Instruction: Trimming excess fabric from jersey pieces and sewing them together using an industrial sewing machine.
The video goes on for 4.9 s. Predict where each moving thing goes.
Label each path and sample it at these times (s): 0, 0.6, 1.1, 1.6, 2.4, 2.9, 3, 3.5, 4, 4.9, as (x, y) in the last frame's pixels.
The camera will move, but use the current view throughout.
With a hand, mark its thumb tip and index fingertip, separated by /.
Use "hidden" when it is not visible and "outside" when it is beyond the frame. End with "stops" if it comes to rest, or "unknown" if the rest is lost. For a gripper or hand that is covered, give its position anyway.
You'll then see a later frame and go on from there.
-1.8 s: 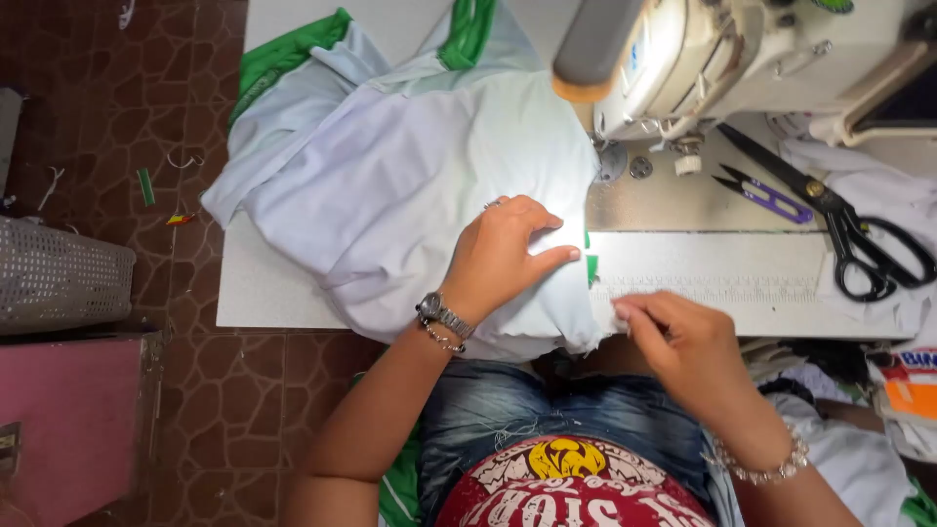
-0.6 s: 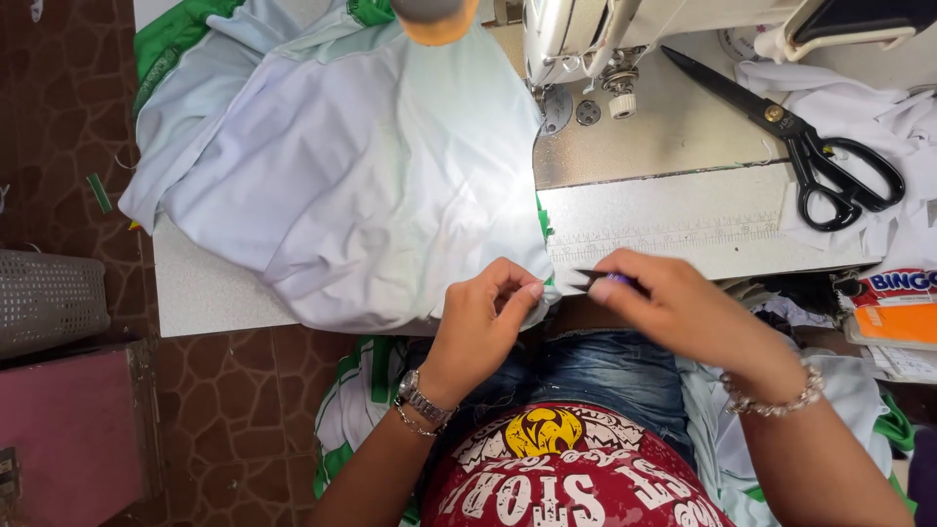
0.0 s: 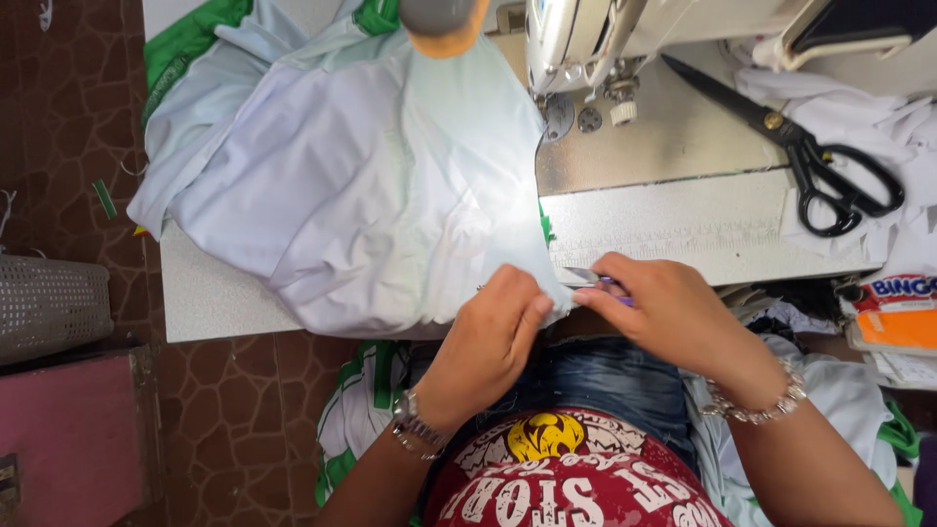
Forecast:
white jersey with green trim: (359, 176) (306, 176) (246, 205) (281, 207) (277, 198) (281, 204) (279, 201) (309, 196) (266, 200) (299, 211)
purple thread snips: (603, 285) (523, 259) (433, 264) (490, 242) (489, 218) (477, 204) (471, 201) (520, 302) (472, 284) (500, 246)
left hand: (548, 295)/(539, 313) (376, 207)/(380, 201) (204, 316)/(222, 297) (403, 212)/(404, 172) (428, 189)/(433, 194) (432, 181)/(431, 190) (427, 176)/(427, 186) (457, 267)/(429, 210) (276, 337)/(286, 319) (340, 263)/(338, 250)
right hand: (583, 297)/(599, 293) (478, 262)/(463, 239) (409, 262)/(411, 256) (471, 225)/(468, 232) (466, 223)/(479, 205) (459, 195)/(463, 200) (462, 192)/(470, 200) (529, 302)/(512, 297) (461, 284)/(442, 277) (488, 241)/(479, 244)

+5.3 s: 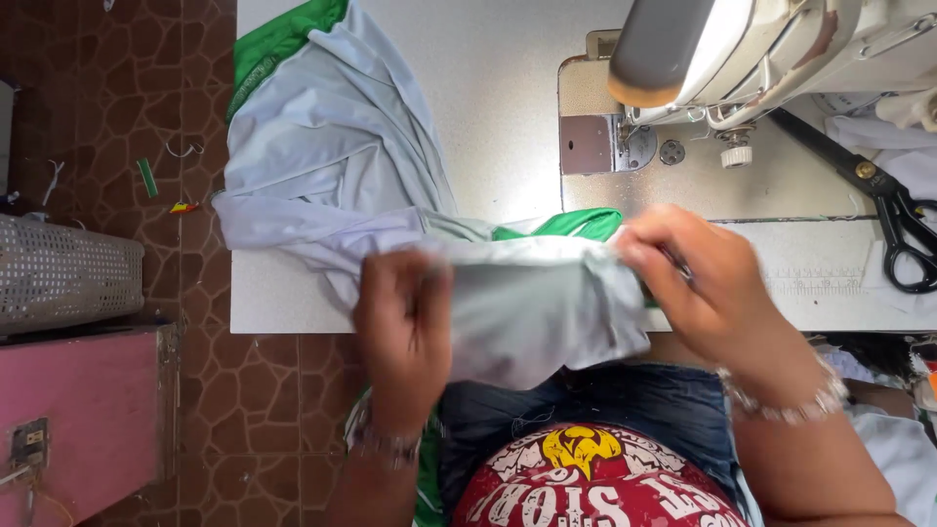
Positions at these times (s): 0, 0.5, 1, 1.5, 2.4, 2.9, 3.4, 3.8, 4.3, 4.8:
white jersey with green trim: (403, 222) (401, 214) (404, 208) (413, 209) (393, 217) (378, 225) (377, 225) (380, 225) (394, 220) (408, 214)
purple thread snips: (674, 262) (609, 260) (608, 262) (605, 264) (608, 248) (586, 279) (587, 277) (592, 277) (739, 222) (788, 214)
left hand: (437, 272)/(432, 270) (442, 252)/(448, 243) (440, 258)/(439, 242) (439, 262)/(434, 252) (467, 262)/(471, 266) (521, 274)/(517, 282) (528, 272)/(525, 281) (537, 272)/(533, 281) (535, 320)/(534, 322) (555, 257)/(553, 231)
right hand: (633, 242)/(618, 254) (567, 253)/(571, 245) (570, 246)/(570, 250) (581, 247)/(570, 248) (572, 247)/(574, 227) (547, 282)/(540, 272) (550, 277)/(550, 273) (554, 277)/(557, 278) (712, 218)/(722, 195) (619, 303)/(640, 259)

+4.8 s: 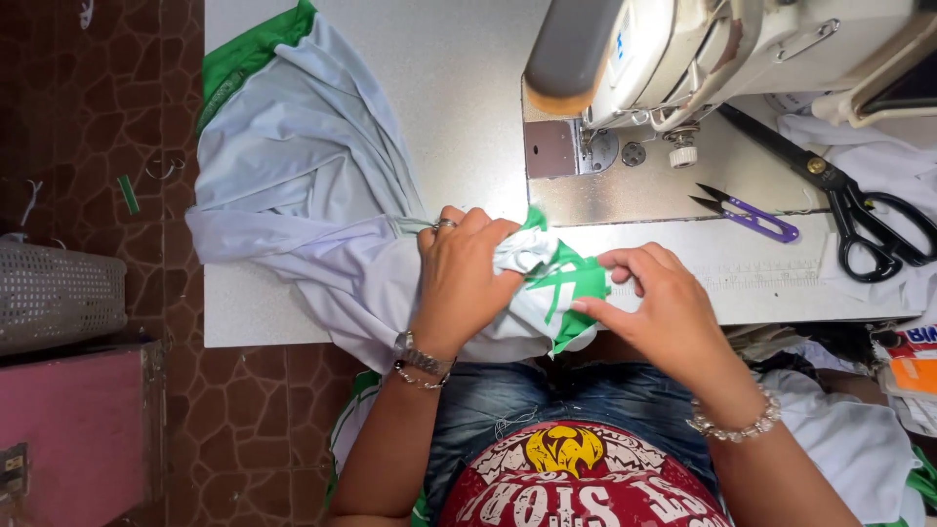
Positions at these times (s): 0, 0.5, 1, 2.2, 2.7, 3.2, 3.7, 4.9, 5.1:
white jersey with green trim: (373, 227) (357, 213) (372, 213) (372, 227) (363, 234) (362, 231) (359, 234) (358, 227) (359, 225)
left hand: (519, 264)/(516, 238) (451, 202)/(415, 162) (540, 279)/(549, 265) (481, 308)/(445, 333) (470, 311)/(454, 302) (451, 306)/(436, 320) (453, 314)/(436, 321) (472, 298)/(442, 287) (471, 298)/(480, 295)
right hand: (584, 306)/(602, 262) (571, 288)/(570, 253) (577, 303)/(569, 301) (570, 290)/(568, 288) (524, 313)/(543, 296) (506, 311)/(526, 298) (495, 298)/(515, 298) (496, 299)/(533, 290) (499, 299)/(536, 289)

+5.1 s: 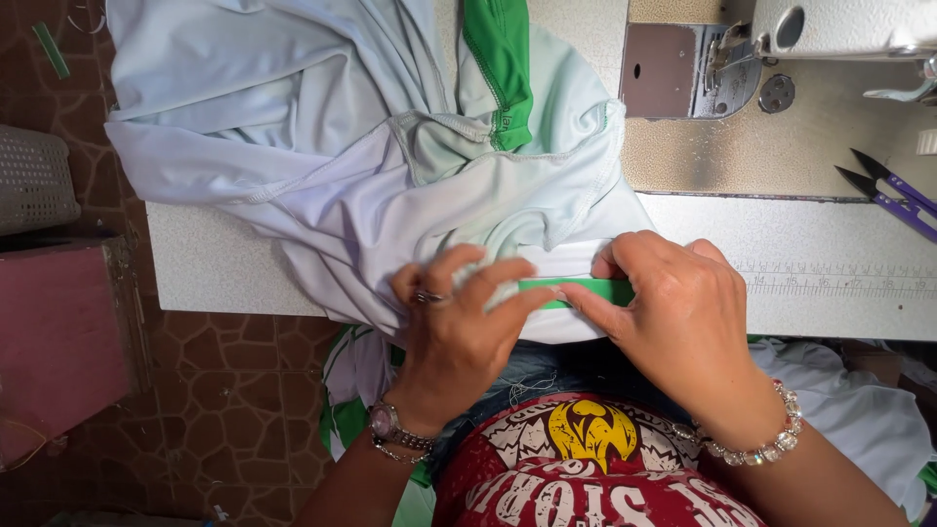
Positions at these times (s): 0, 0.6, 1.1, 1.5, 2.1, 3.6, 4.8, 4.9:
white jersey with green trim: (378, 168) (383, 160) (380, 159) (381, 158) (379, 176) (418, 203) (418, 179) (431, 182)
left hand: (532, 293)/(547, 293) (526, 292)/(573, 303) (522, 291)/(575, 302) (528, 293)/(546, 279) (618, 339)/(646, 311) (621, 336)/(665, 309) (688, 318)/(693, 306) (684, 318)/(690, 307)
right hand: (562, 289)/(615, 282) (632, 302)/(671, 304) (662, 286)/(678, 290) (659, 285)/(684, 296) (662, 290)/(697, 292) (723, 359)/(716, 335) (701, 372)/(700, 367) (783, 346)/(777, 339)

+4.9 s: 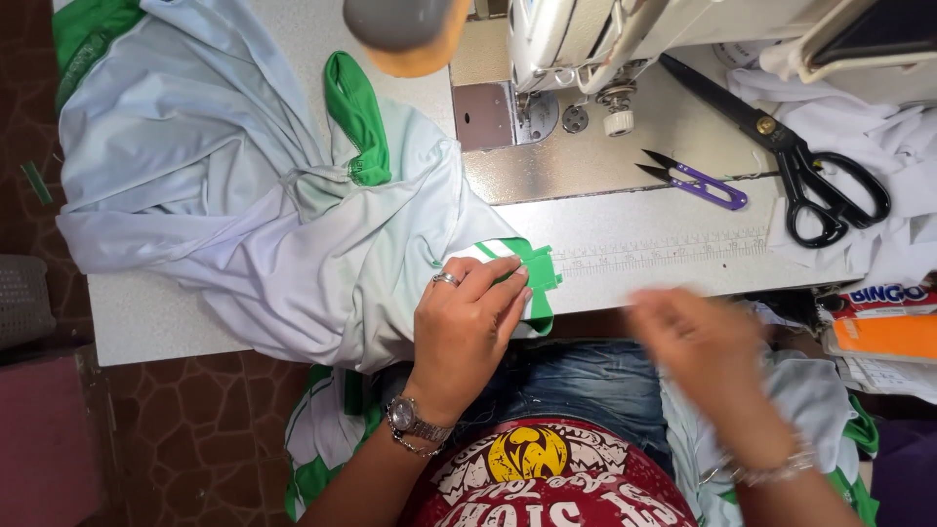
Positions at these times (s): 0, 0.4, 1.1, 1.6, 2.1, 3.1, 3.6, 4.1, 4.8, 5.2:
white jersey with green trim: (293, 205) (290, 210) (284, 221) (291, 216) (287, 226) (290, 220) (292, 208) (301, 202) stops
large black tailor's shears: (780, 139) (781, 135) (714, 373) (585, 391) (573, 385) (570, 387) (698, 336) (697, 267) stops
right hand: (632, 305)/(631, 302) (823, 214)/(835, 171) (774, 445)/(767, 458) (606, 466)/(608, 481) (577, 458)/(592, 481) (556, 456)/(595, 491) (746, 402)/(787, 399) (770, 312)/(797, 293) (768, 309)/(791, 286) (766, 306)/(795, 283)

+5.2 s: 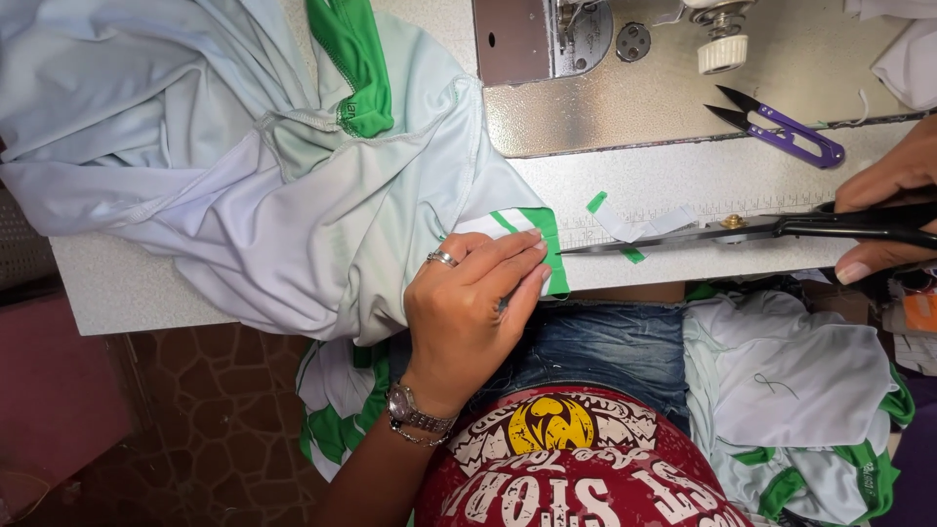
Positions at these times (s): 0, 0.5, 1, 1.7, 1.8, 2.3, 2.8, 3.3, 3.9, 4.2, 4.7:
white jersey with green trim: (278, 168) (280, 169) (259, 165) (248, 177) (248, 178) (244, 188) (242, 192) (235, 194) (249, 183) (244, 175) (243, 170)
large black tailor's shears: (754, 227) (754, 223) (825, 237) (715, 319) (706, 326) (689, 331) (685, 331) (708, 332) (625, 369) (605, 370) (592, 370)
left hand: (542, 259)/(546, 246) (541, 259)/(544, 249) (542, 266)/(545, 258) (535, 280)/(528, 267) (534, 281)/(527, 263) (529, 274)/(527, 269) (532, 272)/(525, 278) (516, 294)/(507, 309) (525, 246)/(528, 215) stops
right hand: (831, 283)/(871, 257) (832, 278)/(871, 252) (854, 284)/(889, 268) (747, 394)/(798, 398) (725, 391)/(789, 393) (706, 399)/(774, 402) (701, 398)/(772, 402) (724, 407)/(772, 432) (640, 426)/(652, 471) (608, 433)/(634, 478) (572, 431)/(600, 488)

